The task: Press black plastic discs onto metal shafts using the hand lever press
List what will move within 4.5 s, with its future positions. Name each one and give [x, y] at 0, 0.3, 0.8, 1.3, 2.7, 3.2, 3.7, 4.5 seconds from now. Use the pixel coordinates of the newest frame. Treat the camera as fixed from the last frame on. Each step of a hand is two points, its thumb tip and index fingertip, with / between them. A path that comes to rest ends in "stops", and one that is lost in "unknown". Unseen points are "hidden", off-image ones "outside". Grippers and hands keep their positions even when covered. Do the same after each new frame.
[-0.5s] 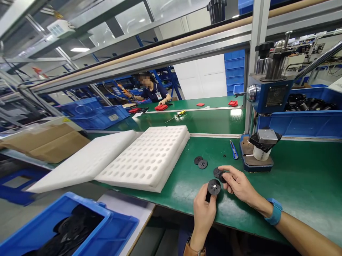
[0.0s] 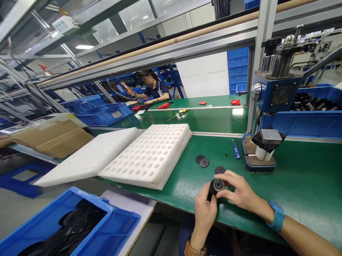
black plastic ring disc: [219, 185] [216, 190] [215, 191] [215, 191] [224, 186] [223, 187] [217, 190] [215, 191]
right hand: [217, 193]/[214, 178] [215, 199]/[211, 182] [215, 202]/[211, 186] [216, 202]/[211, 186] [223, 191]/[222, 191] [223, 191]/[225, 192] [218, 198]/[213, 188] [216, 199]/[213, 193]

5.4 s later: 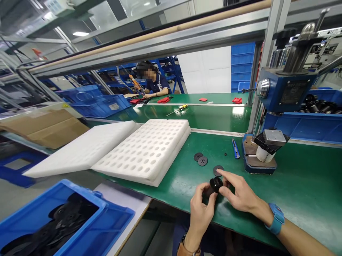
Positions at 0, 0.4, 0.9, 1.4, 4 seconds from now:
metal shaft with black disc: [211, 188] [223, 170] [274, 124] stops
black plastic ring disc: [217, 183] [230, 171] [276, 130] stops
left hand: [213, 192]/[211, 186] [225, 169]/[223, 165] [284, 124]/[278, 123] [286, 123]/[279, 126] [283, 126]/[276, 131]
right hand: [221, 187]/[217, 172] [256, 166]/[245, 170] [310, 148]/[290, 149] [302, 146]/[285, 148] outside

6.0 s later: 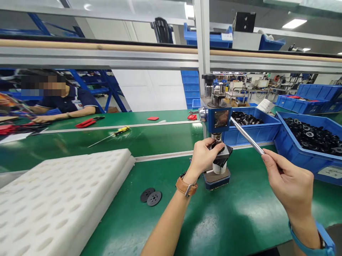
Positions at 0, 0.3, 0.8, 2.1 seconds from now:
metal shaft with black disc: [217, 145] [217, 143] [198, 225] [262, 114]
black plastic ring disc: [219, 149] [219, 148] [199, 224] [262, 114]
press lever with red knob: [255, 145] [254, 143] [275, 71] [275, 71]
left hand: [223, 144]/[221, 145] [222, 143]/[221, 144] [196, 223]/[196, 227] [186, 248]/[189, 236]
right hand: [266, 157]/[264, 150] [276, 155]/[269, 150] [283, 191]/[341, 165] [260, 117]/[265, 114]

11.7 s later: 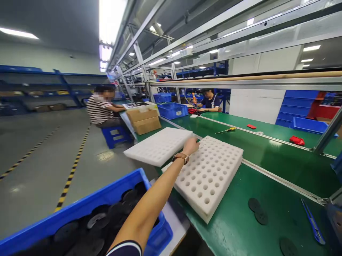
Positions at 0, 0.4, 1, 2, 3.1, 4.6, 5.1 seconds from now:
bunch of dark metal shafts: hidden hidden hidden hidden hidden [205, 135] [262, 194]
bunch of dark metal shafts: hidden hidden hidden hidden hidden [237, 151] [265, 201]
left hand: [199, 143]/[197, 143] [203, 142]/[200, 142] [193, 139]/[194, 140] [200, 142]/[199, 144] [208, 141]/[207, 142] [210, 131]/[207, 134] [269, 184]/[262, 184]

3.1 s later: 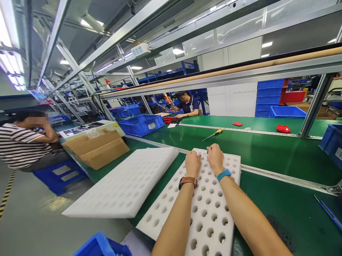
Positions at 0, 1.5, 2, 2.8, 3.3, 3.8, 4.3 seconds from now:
bunch of dark metal shafts: hidden [194, 151] [282, 209] [260, 241] [264, 240] [268, 239] hidden
bunch of dark metal shafts: hidden [239, 162] [286, 215] outside [300, 250] [288, 239] hidden
left hand: [198, 155]/[196, 156] [198, 145]/[195, 148] [284, 192]/[275, 193] [259, 235]/[256, 224] unknown
right hand: [208, 148]/[209, 150] [234, 155]/[234, 159] [280, 188]/[279, 196] [274, 242]/outside [288, 225]/[287, 230] [270, 194]/[271, 202] [200, 152]/[202, 152]

